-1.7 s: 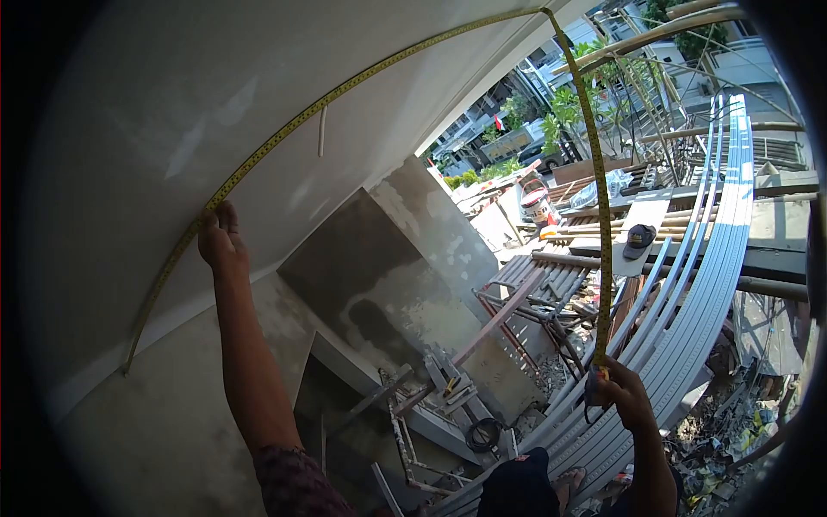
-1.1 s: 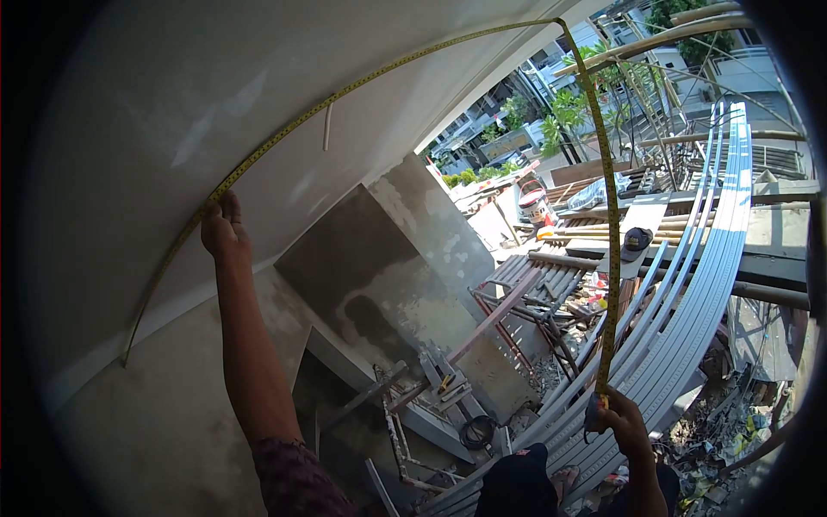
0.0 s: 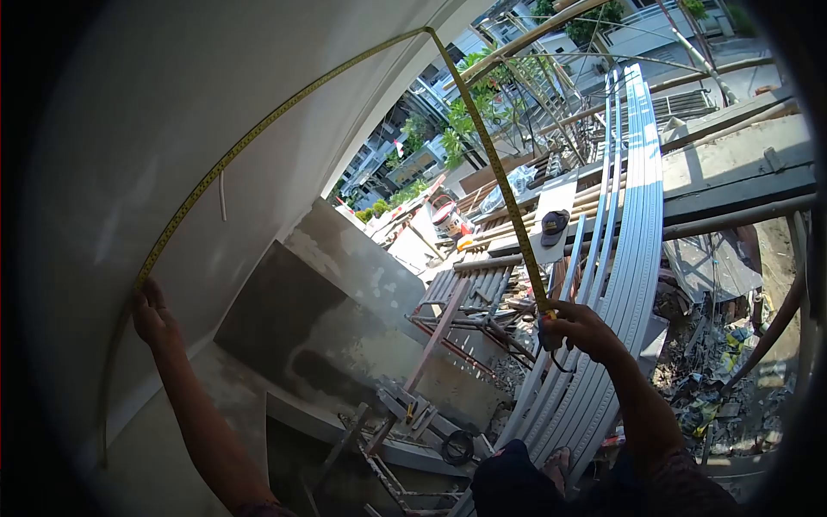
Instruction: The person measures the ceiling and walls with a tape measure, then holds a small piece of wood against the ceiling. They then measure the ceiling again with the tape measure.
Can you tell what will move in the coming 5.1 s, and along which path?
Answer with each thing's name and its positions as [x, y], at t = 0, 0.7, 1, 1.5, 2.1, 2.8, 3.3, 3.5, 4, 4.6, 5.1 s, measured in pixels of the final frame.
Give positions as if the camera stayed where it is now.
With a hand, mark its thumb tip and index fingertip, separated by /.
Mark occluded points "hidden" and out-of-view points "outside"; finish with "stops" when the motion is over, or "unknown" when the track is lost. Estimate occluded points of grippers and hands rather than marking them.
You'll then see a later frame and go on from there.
right hand: [548, 320]/[543, 307] [543, 306]/[539, 298] [542, 303]/[537, 295] [538, 306]/[532, 296] [543, 311]/[537, 299] [544, 309]/[539, 298] [543, 312]/[539, 301] [543, 309]/[537, 293] [540, 322]/[534, 309] stops

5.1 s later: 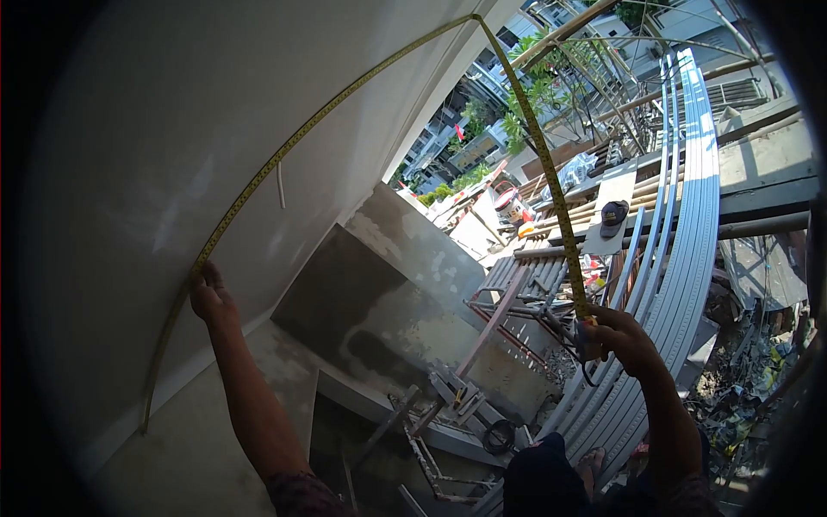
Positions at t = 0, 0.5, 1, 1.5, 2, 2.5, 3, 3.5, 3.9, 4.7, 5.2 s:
yellow tape measure: [588, 336] [587, 333] [588, 332] [587, 333] [588, 340] [584, 346] [581, 348] [579, 353] [578, 357] [591, 406] [608, 407]
left hand: [195, 267]/[198, 260] [195, 269]/[198, 262] [192, 270]/[198, 262] [193, 268]/[201, 260] [192, 270]/[200, 262] [193, 269]/[199, 261] [194, 269]/[197, 261] [194, 270]/[198, 262] [193, 270]/[199, 263] [196, 271]/[198, 263] [208, 283]/[210, 274]
right hand: [591, 323]/[582, 313] [589, 322]/[581, 314] [589, 322]/[582, 311] [590, 323]/[584, 304] [591, 330]/[584, 311] [587, 337]/[580, 317] [587, 338]/[577, 320] [591, 344]/[584, 323] [591, 348]/[585, 326] [615, 400]/[604, 384] [643, 399]/[634, 385]

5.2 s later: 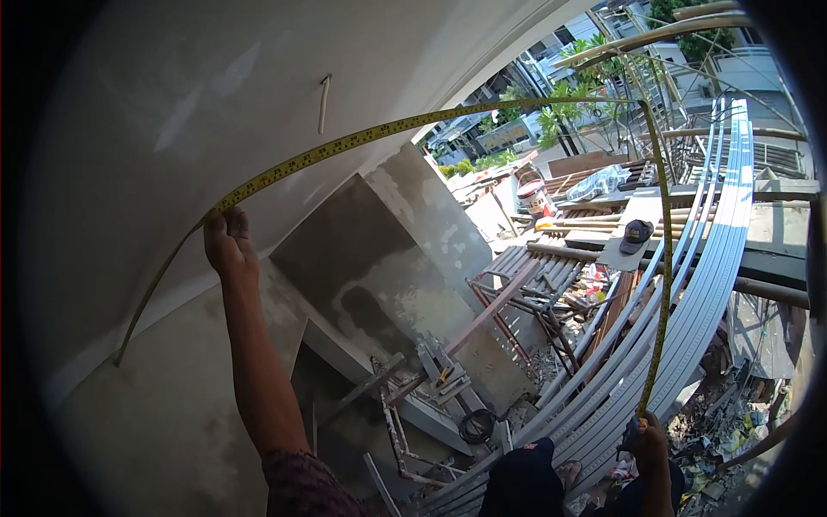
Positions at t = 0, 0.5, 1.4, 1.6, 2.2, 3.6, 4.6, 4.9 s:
yellow tape measure: [634, 432] [638, 430] [654, 448] [652, 447] [664, 450] [712, 478] [658, 474] [658, 474]
left hand: [214, 209]/[218, 200] [227, 225]/[230, 217] [283, 355]/[283, 346] [335, 380]/[334, 370] [411, 394]/[413, 390] [406, 381]/[411, 379] [319, 142]/[324, 140] [326, 126]/[339, 128]
right hand: [643, 427]/[636, 410] [652, 424]/[647, 404] [671, 426]/[666, 425] [673, 427]/[668, 426] [676, 436]/[678, 422] [706, 484]/[711, 479] [652, 469]/[655, 462] [656, 469]/[659, 461]

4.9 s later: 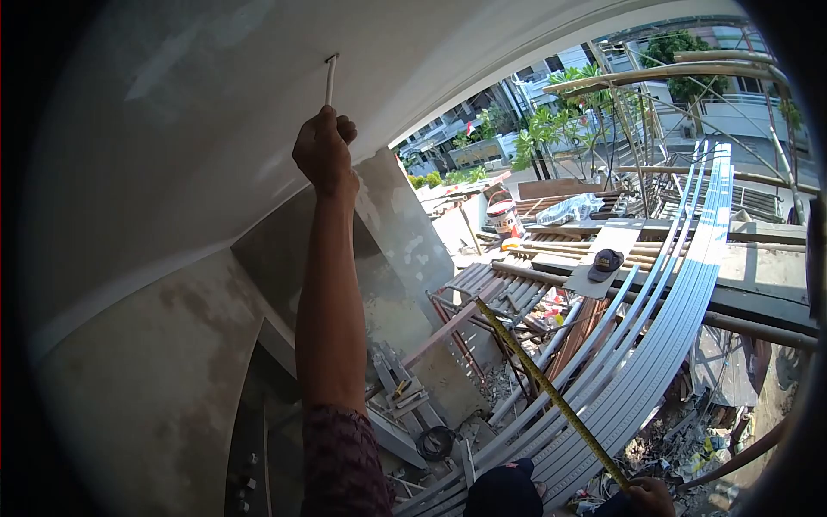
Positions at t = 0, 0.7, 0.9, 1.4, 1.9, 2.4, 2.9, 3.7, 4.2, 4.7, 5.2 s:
yellow tape measure: [633, 495] [631, 494] [630, 494] [633, 493] [634, 492] [637, 480] [629, 454] [713, 399] [622, 355] [570, 277] [536, 290]
short white cable: [329, 85] [332, 63] [332, 59] stops
left hand: [324, 107]/[337, 111] [331, 63]/[347, 69] [332, 60]/[344, 60] [353, 60]/[343, 54] [364, 59]/[343, 57] [404, 86]/[397, 77] [432, 297]/[453, 300] [175, 320]/[182, 319] [126, 279]/[135, 272] [114, 244]/[119, 236] [117, 248]/[117, 240]
right hand: [631, 490]/[633, 483] [628, 487]/[628, 483] [628, 489]/[630, 484] [631, 494]/[633, 486] [631, 492]/[633, 485] [640, 475]/[637, 472] [619, 451]/[617, 440] [687, 402]/[684, 403] [607, 350]/[604, 343] [563, 270]/[562, 264] [534, 285]/[533, 286]

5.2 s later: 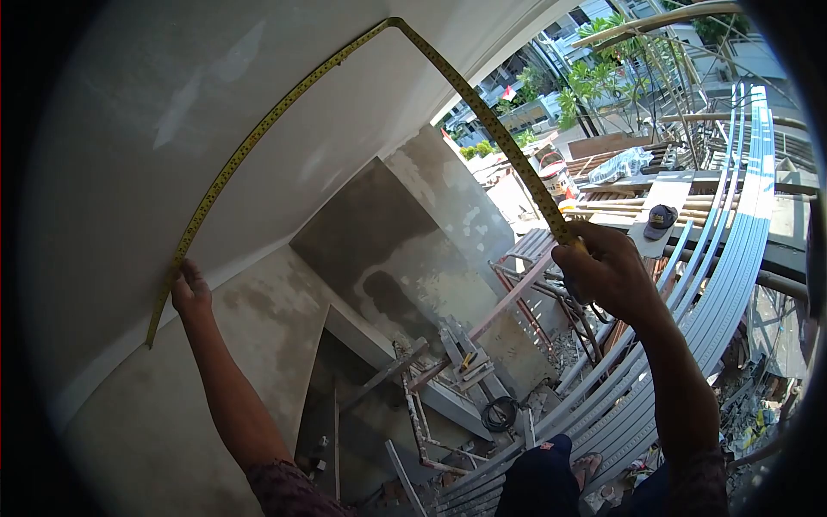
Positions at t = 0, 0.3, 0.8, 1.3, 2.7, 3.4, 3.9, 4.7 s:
yellow tape measure: [575, 255] [568, 271] [564, 291] [582, 312] [692, 429] [630, 451] [634, 409] [632, 398]
short metal channel piece: [529, 428] [529, 428] [529, 428] [529, 428] [529, 428] [529, 428] [530, 447] [490, 465]
left hand: [176, 265]/[175, 258] [175, 265]/[176, 257] [178, 266]/[177, 258] [186, 273]/[187, 267] [440, 434]/[443, 432] [545, 447]/[546, 445] [539, 454]/[523, 452] [508, 481]/[481, 475]
right hand: [564, 251]/[566, 251] [557, 269]/[554, 262] [554, 289]/[554, 277] [574, 310]/[574, 296] [726, 425]/[727, 413] [627, 445]/[626, 433] [625, 410]/[633, 405] [624, 399]/[636, 388]

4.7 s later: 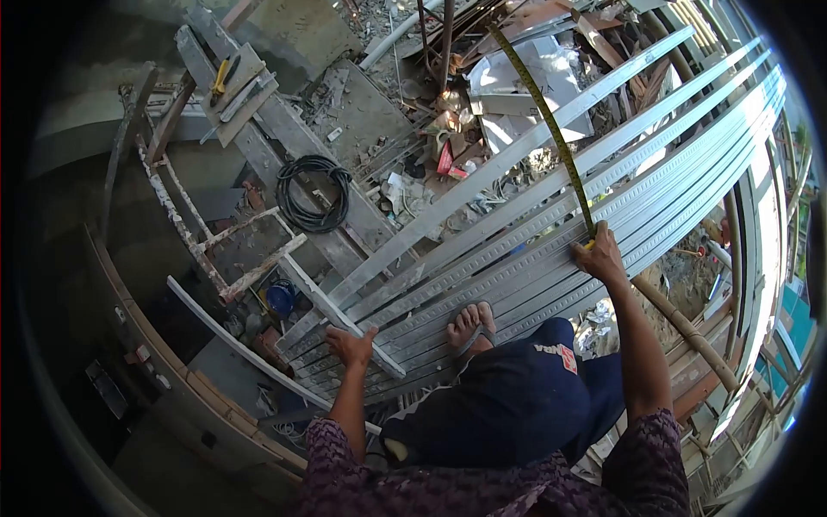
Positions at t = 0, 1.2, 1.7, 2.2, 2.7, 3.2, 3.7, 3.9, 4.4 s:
yellow tape measure: [591, 246] [450, 184] [621, 177] [621, 280] [614, 276] [614, 276] hidden hidden hidden
short metal channel piece: [339, 317] [319, 302] [319, 302] [319, 302] [319, 302] hidden hidden hidden hidden
small wooden block: [240, 97] [240, 97] [240, 97] [240, 97] [227, 98] outside hidden hidden [763, 116]
left hand: [372, 326]/[326, 321] [373, 326]/[332, 327] [256, 187]/[240, 187] [244, 95]/[233, 84] [226, 79]/[218, 76] unknown
right hand: [576, 239]/[596, 225] [439, 184]/[449, 173] [619, 155]/[612, 164] [615, 259]/[631, 258] [634, 241]/[657, 233] unknown

